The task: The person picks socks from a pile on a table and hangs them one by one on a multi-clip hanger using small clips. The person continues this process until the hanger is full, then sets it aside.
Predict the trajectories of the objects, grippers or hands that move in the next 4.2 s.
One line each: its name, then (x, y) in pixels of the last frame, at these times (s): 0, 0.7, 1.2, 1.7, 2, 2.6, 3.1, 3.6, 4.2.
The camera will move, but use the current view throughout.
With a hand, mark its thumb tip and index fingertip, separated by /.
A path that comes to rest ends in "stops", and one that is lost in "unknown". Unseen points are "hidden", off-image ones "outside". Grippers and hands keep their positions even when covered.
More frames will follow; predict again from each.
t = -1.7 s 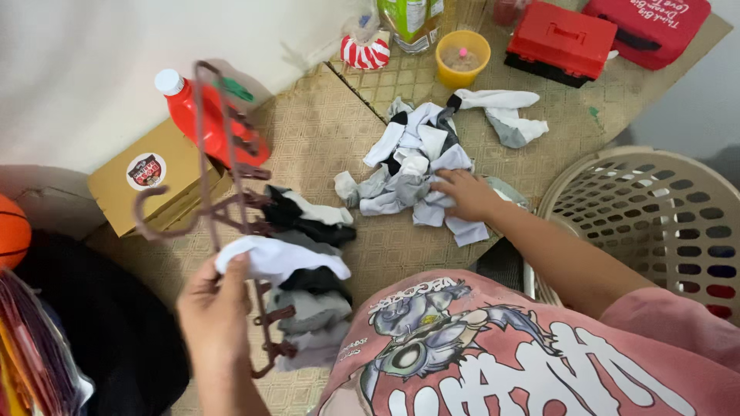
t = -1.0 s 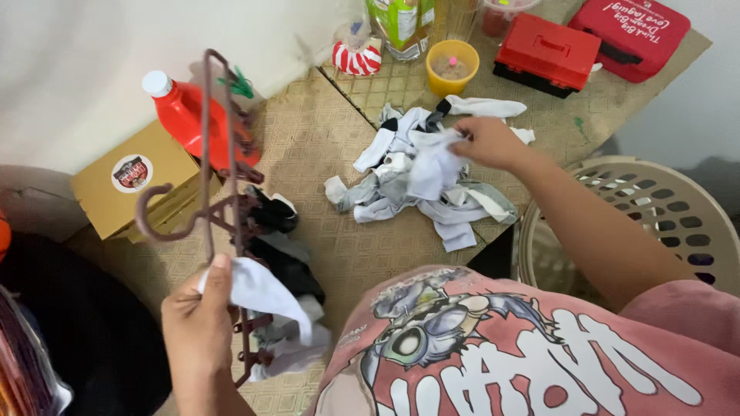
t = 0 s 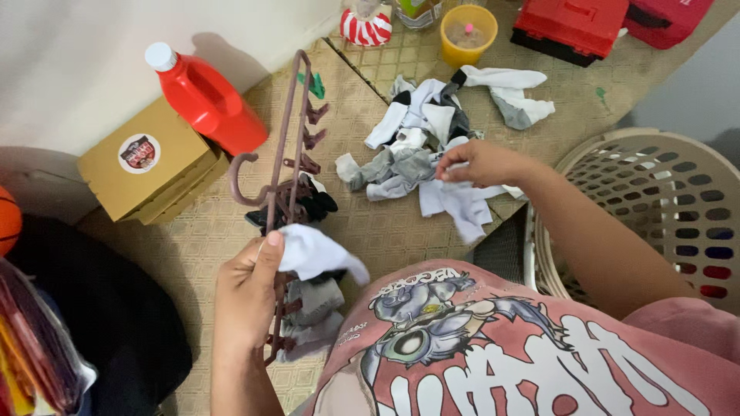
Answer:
mauve multi-clip hanger: (284, 196) (313, 167) (379, 162) (376, 159) (365, 153) (343, 153) (354, 155) (353, 155) (378, 165)
white ankle sock: (318, 252) (343, 209) (396, 224) (395, 203) (387, 198) (373, 193) (377, 200) (380, 195) (391, 219)
pale lavender-white sock: (462, 206) (440, 202) (432, 223) (435, 215) (424, 225) (409, 210) (415, 219) (431, 232) (414, 220)
left hand: (274, 238)/(298, 254) (326, 215)/(335, 234) (401, 228)/(398, 228) (404, 212)/(401, 210) (400, 205)/(398, 203) (379, 200)/(377, 196) (386, 202)/(382, 196) (373, 197)/(377, 196) (400, 233)/(398, 213)
right hand: (445, 181)/(440, 178) (453, 194)/(434, 178) (418, 203)/(407, 192) (409, 195)/(407, 186) (414, 198)/(404, 166) (424, 218)/(427, 200) (410, 205)/(408, 191) (427, 226)/(420, 217) (397, 206)/(397, 191)

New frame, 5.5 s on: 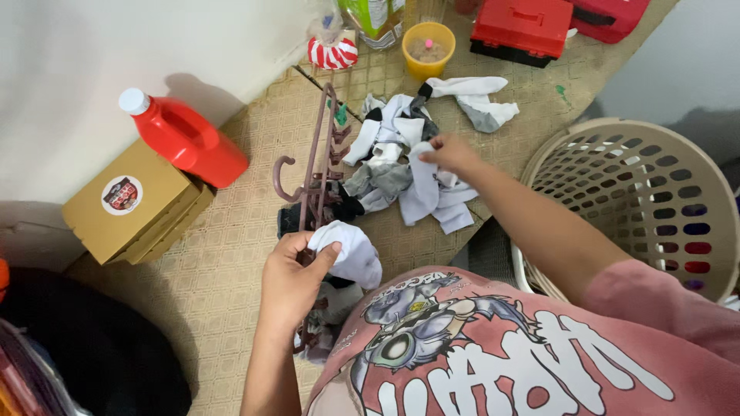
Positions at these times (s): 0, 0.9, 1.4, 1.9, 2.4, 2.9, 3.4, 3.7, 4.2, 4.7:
mauve multi-clip hanger: (314, 196) (325, 193) (327, 194) (327, 193) (317, 209) (321, 224) (341, 216) (345, 199) (348, 183) (347, 178)
white ankle sock: (349, 251) (358, 243) (355, 240) (358, 244) (397, 239) (419, 252) (414, 251) (404, 247) (399, 242) (394, 240)
pale lavender-white sock: (421, 185) (394, 260) (383, 254) (380, 260) (389, 261) (427, 257) (420, 259) (413, 258) (407, 255) (404, 253)
left hand: (337, 247)/(329, 247) (347, 235)/(345, 233) (346, 234)/(350, 232) (358, 249)/(352, 234) (291, 273)/(299, 262) (240, 283)/(253, 289) (271, 250)/(283, 251) (305, 218)/(298, 217) (379, 213)/(370, 216) (381, 218)/(383, 222)
right hand: (421, 160)/(426, 154) (388, 250)/(347, 221) (363, 227)/(353, 210) (371, 244)/(346, 219) (397, 218)/(380, 197) (383, 235)/(364, 194) (375, 217)/(360, 202) (368, 195)/(365, 187) (372, 184)/(369, 182) (373, 182)/(371, 179)

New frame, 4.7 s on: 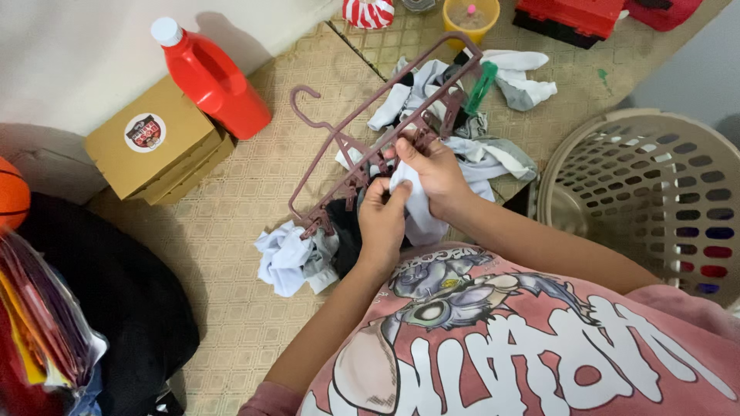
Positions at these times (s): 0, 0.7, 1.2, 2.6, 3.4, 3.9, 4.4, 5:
mauve multi-clip hanger: (376, 136) (378, 136) (375, 136) (252, 153) (244, 199) (264, 183) (364, 158) (334, 167)
white ankle sock: (416, 206) (412, 206) (413, 209) (371, 164) (322, 169) (300, 162) (340, 160) (350, 158)
pale lavender-white sock: (424, 220) (420, 221) (417, 222) (388, 189) (333, 173) (307, 165) hidden hidden
white ankle sock: hidden hidden hidden hidden (445, 155) (429, 172) (404, 209) (398, 175)
left hand: (406, 182)/(406, 187) (403, 189)/(398, 188) (407, 186)/(408, 192) (203, 189)/(211, 188) (236, 225)/(209, 220) (318, 218)/(303, 197) (398, 209)/(380, 206) (360, 205)/(351, 212)
right hand: (403, 143)/(400, 141) (411, 129)/(397, 134) (405, 130)/(398, 141) (414, 186)/(412, 184) (434, 200)/(411, 181) (426, 163)/(420, 154) (411, 212)/(389, 188) (439, 131)/(439, 127)

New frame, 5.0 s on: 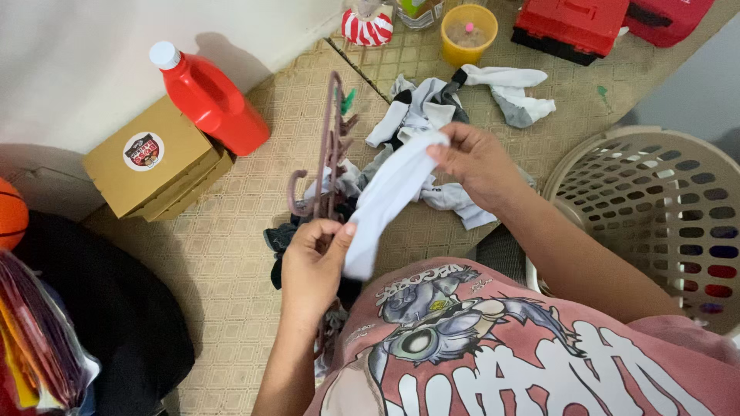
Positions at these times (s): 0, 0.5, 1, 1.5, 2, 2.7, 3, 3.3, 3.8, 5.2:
mauve multi-clip hanger: (325, 191) (347, 178) (321, 194) (269, 210) (310, 203) (298, 204) (307, 198) (318, 191) (350, 178) (328, 185)
white ankle sock: (341, 181) (327, 179) (347, 179) (325, 185) (344, 186) (344, 187) (348, 184) (354, 185) (330, 184) hidden
white ankle sock: (391, 196) (366, 239) (348, 221) (299, 244) (318, 260) (317, 247) (331, 232) (347, 219) (379, 240) (358, 209)
white sock with black logo: hidden hidden (432, 208) (432, 208) (432, 208) (440, 186) (446, 187) (437, 232) (399, 234) (380, 189)
left hand: (351, 229)/(343, 235) (375, 240)/(364, 216) (327, 218)/(334, 223) (275, 234)/(282, 233) (304, 256)/(308, 252) (302, 238)/(308, 236) (310, 225)/(319, 227) (331, 222)/(339, 219) (367, 226)/(370, 226) (346, 207)/(355, 223)
right hand: (432, 153)/(431, 148) (372, 238)/(358, 228) (423, 184)/(418, 178) (449, 201)/(455, 197) (448, 221)/(448, 216) (448, 175)/(453, 168) (439, 174)/(430, 168) (423, 202)/(411, 203) (366, 208)/(348, 208) (409, 169)/(419, 168)

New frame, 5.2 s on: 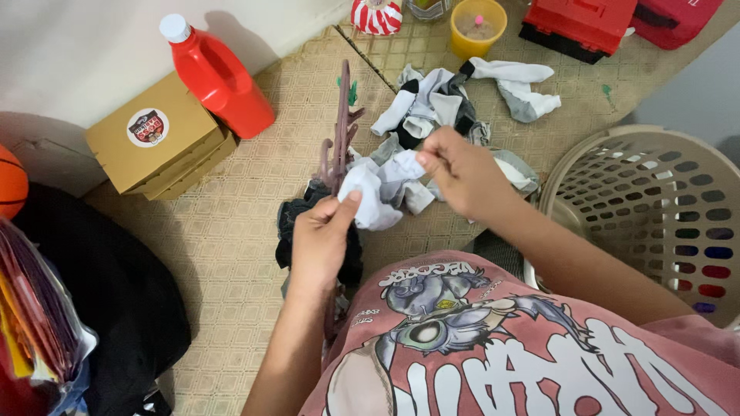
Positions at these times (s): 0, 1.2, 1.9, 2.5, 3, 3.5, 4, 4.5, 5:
mauve multi-clip hanger: (339, 173) (345, 172) (270, 180) (261, 172) (301, 155) (305, 153) (275, 137) (271, 141) (337, 144)
white ankle sock: hidden hidden (336, 161) (332, 153) (354, 148) (357, 150) (354, 118) (322, 125) (362, 123)
white sock with black logo: (391, 179) (378, 200) (324, 200) (307, 193) (340, 184) (343, 178) (318, 169) (311, 170) (373, 175)
left hand: (356, 196)/(364, 213) (370, 193)/(376, 196) (275, 194)/(288, 213) (266, 179)/(278, 186) (313, 166)/(321, 172) (315, 163)/(325, 169) (276, 148)/(284, 163) (272, 152)/(282, 163) (346, 155)/(354, 155)
right hand: (421, 160)/(431, 160) (392, 213)/(400, 218) (519, 161)/(513, 172) unknown

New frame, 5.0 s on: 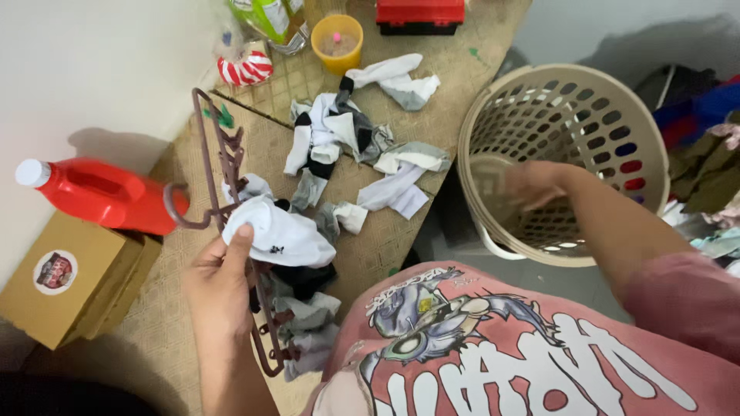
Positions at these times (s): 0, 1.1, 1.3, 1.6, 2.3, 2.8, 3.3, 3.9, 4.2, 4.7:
mauve multi-clip hanger: (231, 220) (229, 235) (232, 238) (240, 243) (243, 240) (255, 228) (259, 233) (257, 255) (263, 263) (265, 267)
white ankle sock: (249, 188) (245, 196) (244, 197) (246, 202) (252, 206) (238, 223) (239, 224) (294, 216) (311, 247) (309, 259)
white sock with black logo: (280, 233) (277, 252) (279, 254) (285, 259) (289, 254) (298, 253) (307, 267) (357, 229) (377, 230) (349, 254)
pale lavender-white sock: (388, 187) (388, 187) (388, 187) (379, 189) (328, 228) (299, 272) (306, 287) (350, 245) (374, 244) (340, 276)
left hand: (243, 227)/(256, 220) (249, 248)/(259, 245) (253, 250)/(263, 245) (262, 252)/(272, 250) (265, 248)/(277, 245) (272, 249)/(292, 252) (305, 268)/(294, 251) (237, 298)/(258, 292) (209, 332)/(240, 325) (197, 340)/(227, 339)
right hand: (519, 194)/(518, 192) (485, 167)/(489, 150) (423, 181)/(406, 163) (370, 201)/(357, 183) (329, 205)/(318, 200) (294, 258)/(289, 238) (311, 261)/(300, 243) (358, 203)/(345, 189) (345, 219)/(322, 183) (317, 236)/(300, 218)

